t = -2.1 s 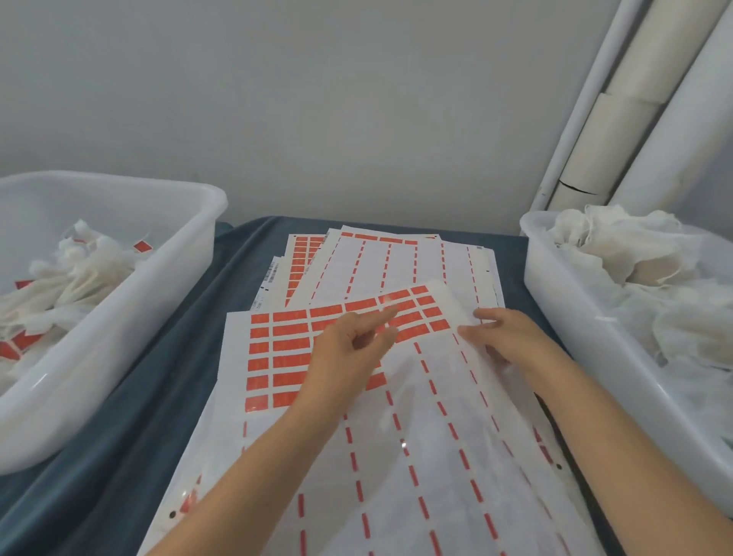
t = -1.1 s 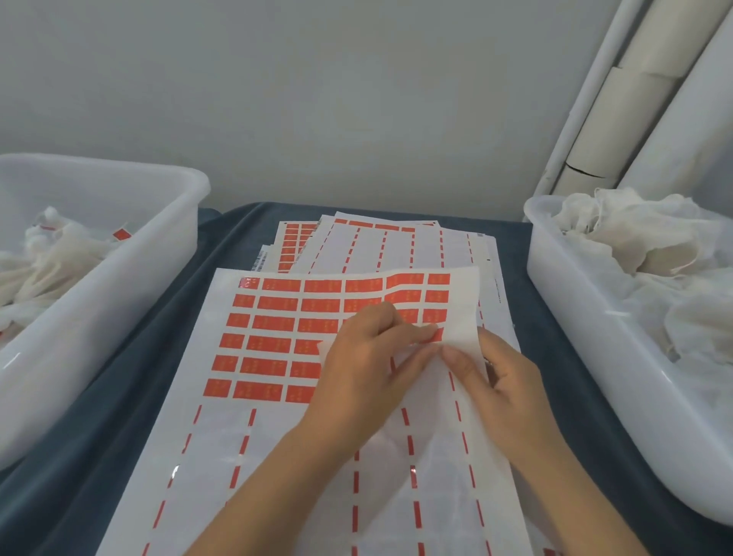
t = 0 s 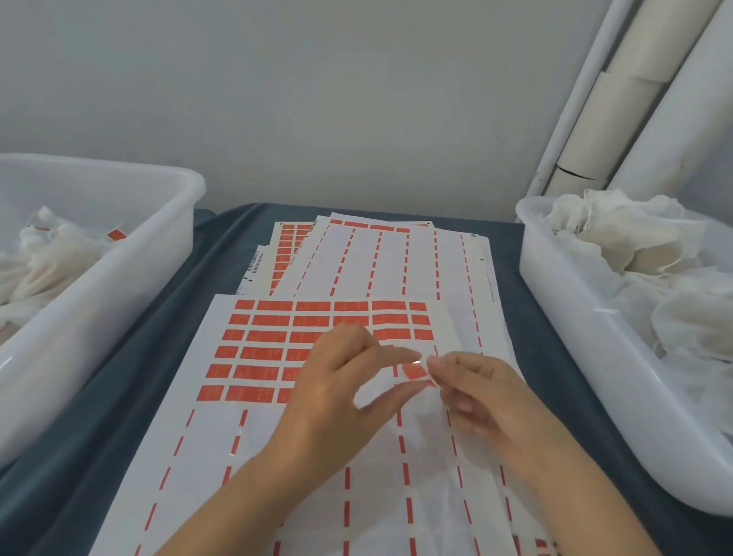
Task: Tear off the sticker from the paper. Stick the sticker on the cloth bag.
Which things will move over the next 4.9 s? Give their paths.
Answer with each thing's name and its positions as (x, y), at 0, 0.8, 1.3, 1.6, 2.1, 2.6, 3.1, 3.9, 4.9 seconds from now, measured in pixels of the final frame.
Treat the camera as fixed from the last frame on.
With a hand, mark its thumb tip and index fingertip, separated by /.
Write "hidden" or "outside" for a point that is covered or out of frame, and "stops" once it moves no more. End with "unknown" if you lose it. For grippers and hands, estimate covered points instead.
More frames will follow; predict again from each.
red sticker: (417, 369) (448, 290) (432, 299) (465, 286) (403, 380) (413, 367) (409, 371) (408, 367) (414, 374)
left hand: (420, 378)/(411, 349) (440, 409)/(434, 366) (443, 422)/(430, 388) (412, 368)/(417, 372) (396, 363)/(401, 374) (402, 365)/(401, 379) (405, 364)/(399, 372) (407, 363)/(403, 371) (413, 381)/(418, 341)
right hand: (424, 361)/(418, 388) (454, 338)/(441, 304) (435, 368)/(434, 305) (440, 349)/(465, 298) (412, 380)/(400, 371) (422, 363)/(415, 354) (416, 374)/(414, 360) (420, 368)/(414, 361) (423, 368)/(429, 359)

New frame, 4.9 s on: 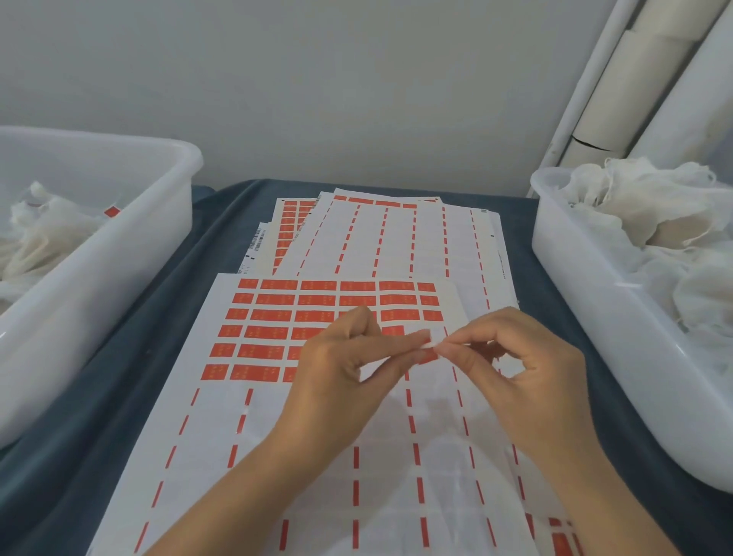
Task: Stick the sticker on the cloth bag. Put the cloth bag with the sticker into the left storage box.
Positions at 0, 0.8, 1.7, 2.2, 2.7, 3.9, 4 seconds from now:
small white cloth bag: hidden (378, 419) (377, 420) hidden hidden outside outside
left hand: (424, 359)/(430, 317) (422, 342)/(435, 330) (422, 343)/(432, 349) unknown
right hand: (435, 345)/(441, 336) (444, 342)/(433, 326) (432, 353)/(443, 337) (492, 302)/(518, 269) unknown

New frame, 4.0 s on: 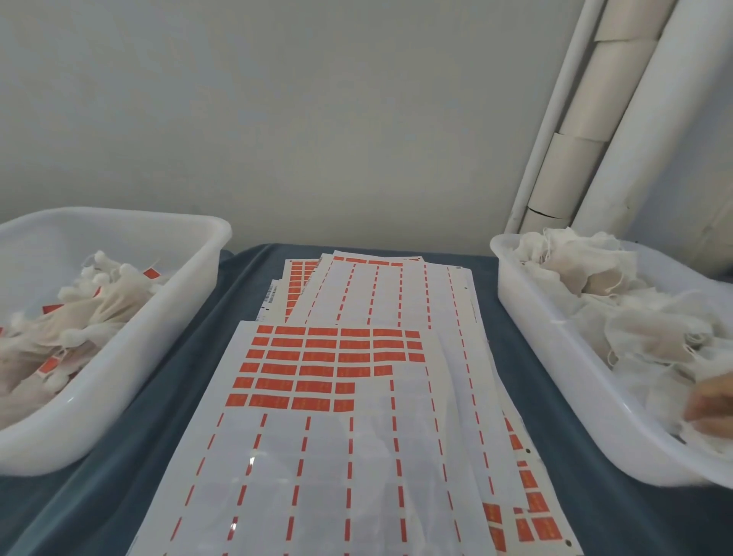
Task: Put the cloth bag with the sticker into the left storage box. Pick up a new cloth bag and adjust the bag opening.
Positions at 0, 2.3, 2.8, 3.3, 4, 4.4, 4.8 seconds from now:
small white cloth bag: hidden (384, 392) (352, 410) (376, 406) (347, 391) (358, 395) (340, 359)

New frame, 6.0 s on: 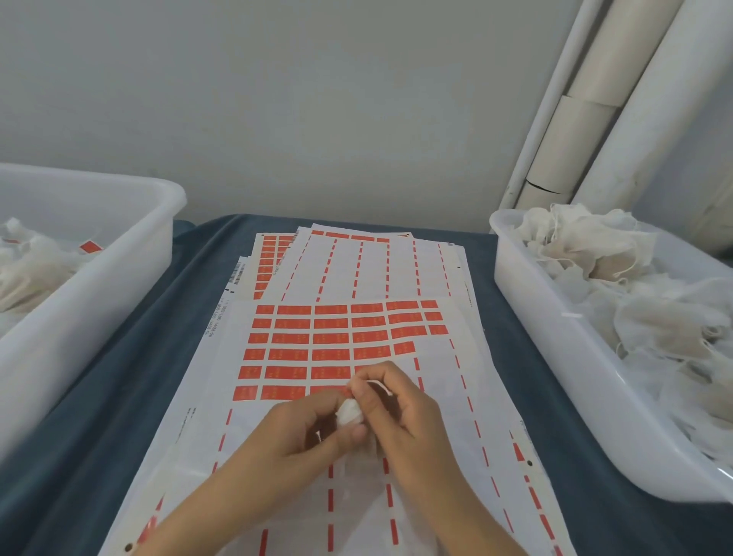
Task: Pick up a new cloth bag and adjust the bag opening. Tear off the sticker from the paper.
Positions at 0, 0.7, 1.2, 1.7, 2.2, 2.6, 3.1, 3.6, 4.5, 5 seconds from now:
white sheet of red stickers: (348, 421) (348, 421) (348, 421) (348, 421) (348, 421) (348, 421) (348, 421) (348, 421) (322, 423) (319, 419)
small white cloth bag: (353, 426) (349, 417) (350, 451) (363, 420) (358, 419) (359, 433) (352, 436) (305, 434) (309, 401) (329, 377)
left hand: (369, 421)/(377, 422) (353, 406)/(363, 406) (338, 393)/(332, 364) (351, 368)/(323, 330) (353, 398)/(356, 388) (326, 392)/(330, 391) (296, 348)/(312, 346) (347, 340)/(340, 330) (422, 336)/(419, 310) (412, 345)/(411, 321)
right hand: (350, 384)/(341, 382) (342, 404)/(331, 379) (350, 401)/(319, 407) (368, 375)/(340, 378) (356, 387)/(333, 390) (351, 392)/(330, 388) (344, 399)/(330, 378) (455, 338)/(483, 318) (421, 340)/(417, 333) (411, 356)/(408, 317)

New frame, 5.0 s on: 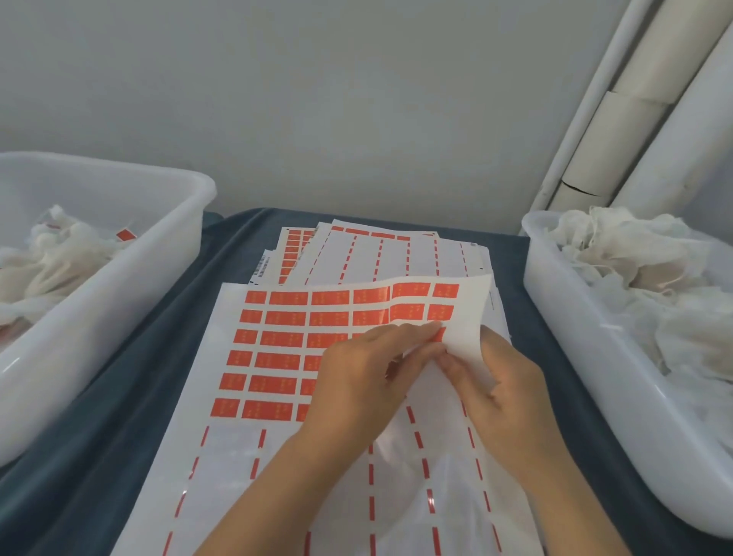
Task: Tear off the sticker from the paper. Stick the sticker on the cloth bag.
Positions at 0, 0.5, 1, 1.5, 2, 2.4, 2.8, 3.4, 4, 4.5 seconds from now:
white sheet of red stickers: (338, 418) (342, 413) (338, 435) stops
small white cloth bag: (349, 376) (371, 352) (353, 390) (327, 444) (330, 433) (332, 427) (313, 437) (318, 446) (316, 448) (314, 441)
red sticker: (439, 336) (408, 324) (419, 365) (389, 303) (410, 301) (429, 294) (405, 357) (392, 373) (382, 375) (373, 365)
left hand: (436, 348)/(436, 323) (418, 318)/(414, 324) (429, 384)/(428, 369) (336, 340)/(376, 303) (385, 357)/(398, 348) (385, 361)/(388, 374) (379, 353)/(380, 366) (394, 364)/(397, 379) (392, 368)/(391, 376) (380, 361)/(383, 368)
right hand: (435, 360)/(434, 320) (439, 349)/(440, 319) (424, 355)/(403, 374) (342, 411)/(382, 319) (373, 392)/(403, 316) (393, 383)/(421, 309) (423, 358)/(410, 329) (402, 370)/(399, 357) (396, 376)/(393, 361) (399, 371)/(394, 352)

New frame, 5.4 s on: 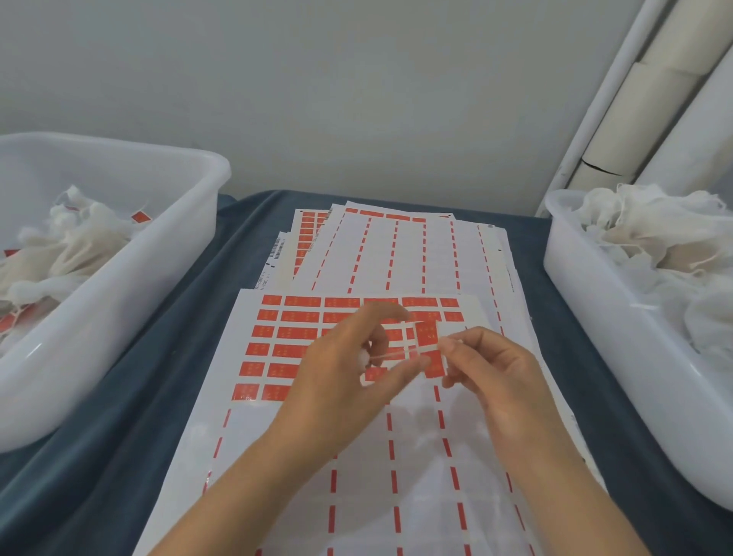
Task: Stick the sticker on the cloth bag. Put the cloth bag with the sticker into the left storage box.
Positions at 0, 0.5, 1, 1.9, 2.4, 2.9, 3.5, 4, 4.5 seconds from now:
small white cloth bag: (363, 365) (367, 389) (372, 417) (383, 425) (347, 395) hidden hidden (4, 328) (4, 328)
red sticker: (429, 349) (425, 360) (412, 336) (421, 343) (342, 293) hidden hidden outside hidden
left hand: (437, 368)/(427, 329) (427, 361)/(431, 317) (404, 329)/(424, 325) (413, 341)/(433, 338) (342, 287)/(361, 303) unknown
right hand: (448, 338)/(434, 343) (440, 347)/(428, 353) (413, 352)/(420, 331) (431, 354)/(426, 345) (469, 322)/(484, 298) unknown

